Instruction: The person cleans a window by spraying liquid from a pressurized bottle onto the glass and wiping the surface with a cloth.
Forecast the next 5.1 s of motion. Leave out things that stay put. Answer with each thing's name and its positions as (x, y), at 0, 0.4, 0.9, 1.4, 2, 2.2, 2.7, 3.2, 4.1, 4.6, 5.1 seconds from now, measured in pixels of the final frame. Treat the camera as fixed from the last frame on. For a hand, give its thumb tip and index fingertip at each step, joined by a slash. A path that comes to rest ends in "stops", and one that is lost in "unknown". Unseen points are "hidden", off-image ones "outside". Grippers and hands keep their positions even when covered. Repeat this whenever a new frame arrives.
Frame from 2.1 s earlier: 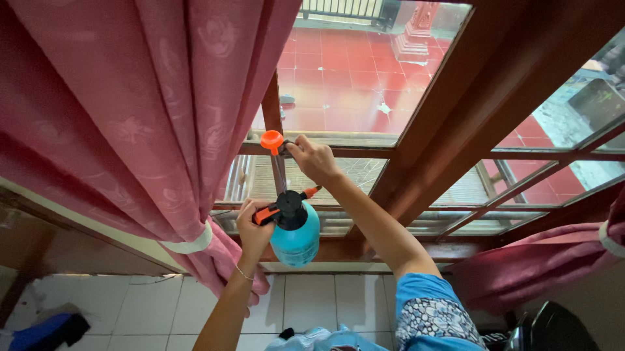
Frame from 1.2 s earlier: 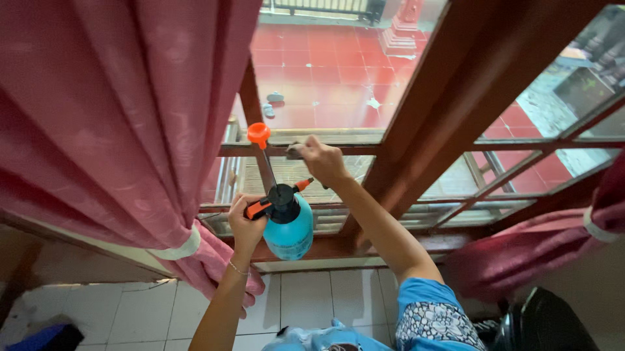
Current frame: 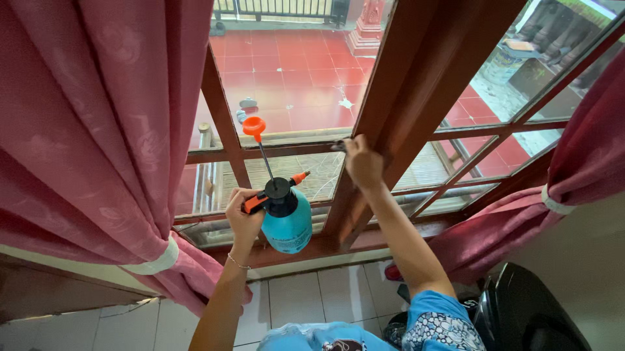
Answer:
blue pump spray bottle: (285, 214) (278, 218) (269, 220) (267, 218) (266, 213) (265, 211) (261, 214) (259, 213) stops
dark gray folded cloth: (340, 147) (348, 151) (342, 147) (322, 35) (298, 130) (297, 61) (282, 131) (272, 143) (256, 116) (261, 146) (271, 47)
left hand: (261, 204)/(260, 193) (256, 208)/(254, 197) (251, 207)/(246, 198) (247, 209)/(243, 196) (245, 200)/(241, 189) (244, 199)/(240, 187) (241, 200)/(236, 189) (236, 200)/(232, 188) (235, 199)/(231, 190) (231, 200)/(229, 192) (229, 203)/(228, 191)
right hand: (348, 147)/(347, 141) (341, 136)/(350, 128) (346, 134)/(340, 131) (320, 50)/(326, 27) (306, 129)/(292, 122) (306, 81)/(305, 66) (290, 134)/(282, 129) (282, 145)/(270, 137) (260, 117)/(253, 109) (267, 147)/(265, 141) (275, 64)/(274, 46)

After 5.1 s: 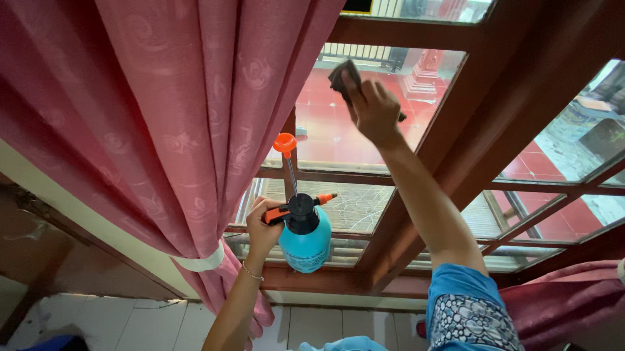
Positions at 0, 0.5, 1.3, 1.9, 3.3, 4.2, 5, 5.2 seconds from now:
blue pump spray bottle: (305, 232) (308, 230) (315, 237) (319, 238) (316, 207) (310, 211) (304, 218) (308, 216)
dark gray folded cloth: (346, 80) (313, 76) (364, 70) (422, 75) (373, 162) (373, 92) (333, 68) (310, 142)
left hand: (282, 216)/(284, 206) (284, 215)/(287, 201) (292, 220)/(294, 207) (295, 222)/(299, 208) (290, 184)/(294, 169) (296, 176)/(294, 167) stops
right hand: (346, 96)/(349, 80) (315, 89)/(317, 71) (359, 74)/(361, 72) (417, 93)/(432, 69) (385, 169)/(376, 163) (386, 110)/(381, 94) (351, 91)/(350, 83) (325, 144)/(316, 135)

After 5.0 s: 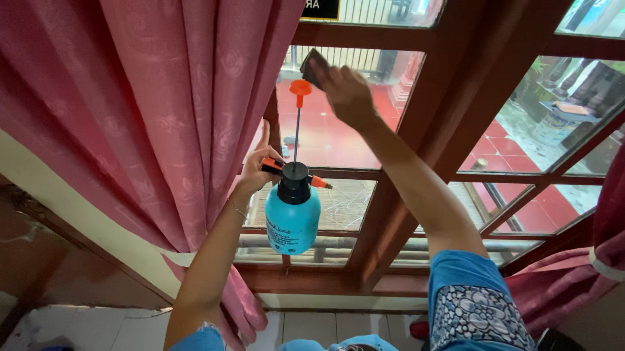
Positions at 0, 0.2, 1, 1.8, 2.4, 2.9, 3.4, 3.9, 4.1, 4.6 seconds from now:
blue pump spray bottle: (293, 210) (296, 206) (294, 207) (294, 210) (296, 211) (294, 213) (314, 218) (331, 222) (333, 228) (330, 244)
dark gray folded cloth: (314, 68) (297, 139) (316, 156) (356, 163) (360, 99) (328, 170) (388, 150) (434, 112) (427, 126) (377, 183)
left hand: (286, 173)/(283, 164) (285, 169)/(282, 164) (280, 173)/(281, 166) (282, 173)/(281, 168) (283, 174)/(283, 169) (284, 176)/(281, 170) (294, 190)/(292, 185) (312, 198)/(311, 193) (318, 204)/(316, 199) (314, 225)/(312, 219)
right hand: (333, 88)/(331, 81) (311, 141)/(303, 132) (328, 159)/(315, 150) (369, 172)/(358, 163) (369, 115)/(367, 106) (341, 176)/(326, 169) (383, 167)/(394, 148) (416, 122)/(437, 110) (410, 131)/(423, 129) (374, 194)/(386, 178)

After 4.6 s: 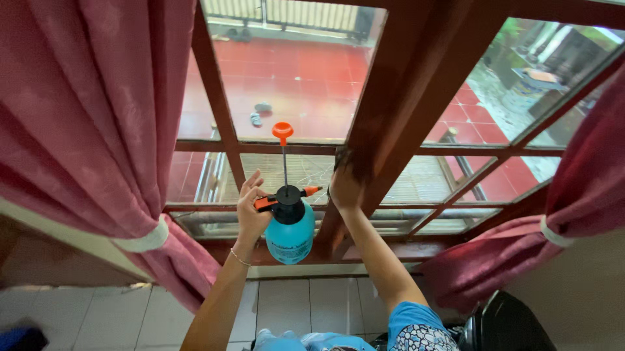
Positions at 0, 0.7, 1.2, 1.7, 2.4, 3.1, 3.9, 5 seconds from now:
blue pump spray bottle: (289, 224) (273, 244) (294, 227) (320, 202) (326, 191) (323, 195) (322, 188) (317, 195)
dark gray folded cloth: (342, 160) (298, 156) (341, 132) (393, 114) (409, 66) (373, 163) (387, 116) (422, 67)
left hand: (273, 205)/(269, 200) (252, 234)/(250, 226) (270, 209)/(265, 204) (299, 178)/(294, 174) (308, 166)/(303, 159) (303, 172)/(304, 162) (301, 166)/(301, 156) (311, 165)/(319, 146)
right hand: (339, 172)/(351, 155) (306, 168)/(298, 152) (338, 144)/(348, 120) (376, 127)/(390, 116) (395, 88)/(423, 63) (361, 171)/(381, 154) (376, 131)/(387, 123) (411, 95)/(429, 57)

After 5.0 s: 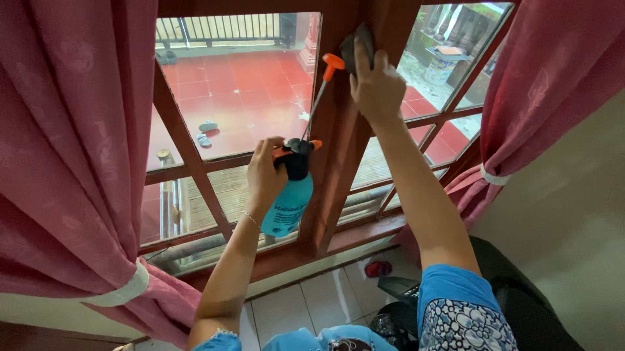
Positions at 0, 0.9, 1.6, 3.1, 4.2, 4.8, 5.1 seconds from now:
blue pump spray bottle: (291, 190) (308, 160) (317, 158) (294, 185) stops
dark gray folded cloth: (356, 50) (386, 100) (382, 107) (335, 159) (327, 124) (328, 164) (337, 94)
left hand: (278, 162)/(281, 142) (285, 142)/(286, 124) (296, 132)/(298, 113) (274, 160)/(264, 142) (272, 162)/(263, 144) stops
right hand: (352, 77)/(360, 40) (386, 116)/(390, 86) (380, 124)/(386, 91) (332, 173)/(336, 164) (333, 138)/(332, 119) (328, 185)/(330, 180) (333, 107)/(339, 90)

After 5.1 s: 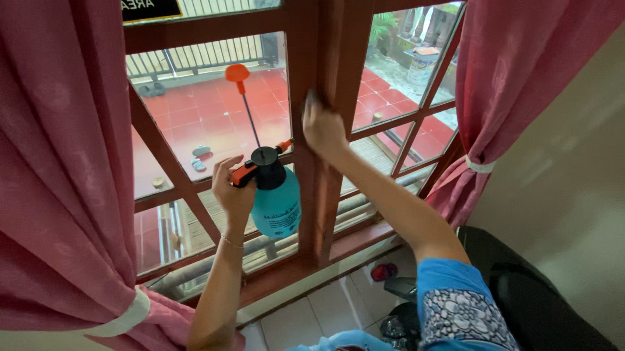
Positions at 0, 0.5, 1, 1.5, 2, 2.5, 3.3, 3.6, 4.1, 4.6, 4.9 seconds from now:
blue pump spray bottle: (274, 193) (282, 192) (288, 190) (293, 195) (299, 194) (305, 191) (304, 191) (305, 189) (305, 186) stops
dark gray folded cloth: (312, 101) (318, 149) (344, 90) (344, 164) (357, 132) (349, 180) (344, 189) (354, 129) (344, 187) (350, 109) (343, 168)
left hand: (251, 175)/(241, 158) (256, 172)/(245, 156) (265, 169)/(256, 151) (268, 176)/(262, 163) (272, 178)/(268, 163) (279, 174)/(276, 161) (277, 178)/(273, 165) (279, 173)/(274, 161) (277, 171)/(273, 159) stops
right hand: (310, 115)/(314, 98) (319, 163)/(319, 148) (334, 97)/(346, 86) (340, 167)/(344, 165) (356, 114)/(351, 121) (347, 159)/(343, 163) (338, 165)/(338, 176) (356, 111)/(348, 113) (339, 166)/(341, 173) (350, 111)/(357, 100) (345, 163)/(346, 160)

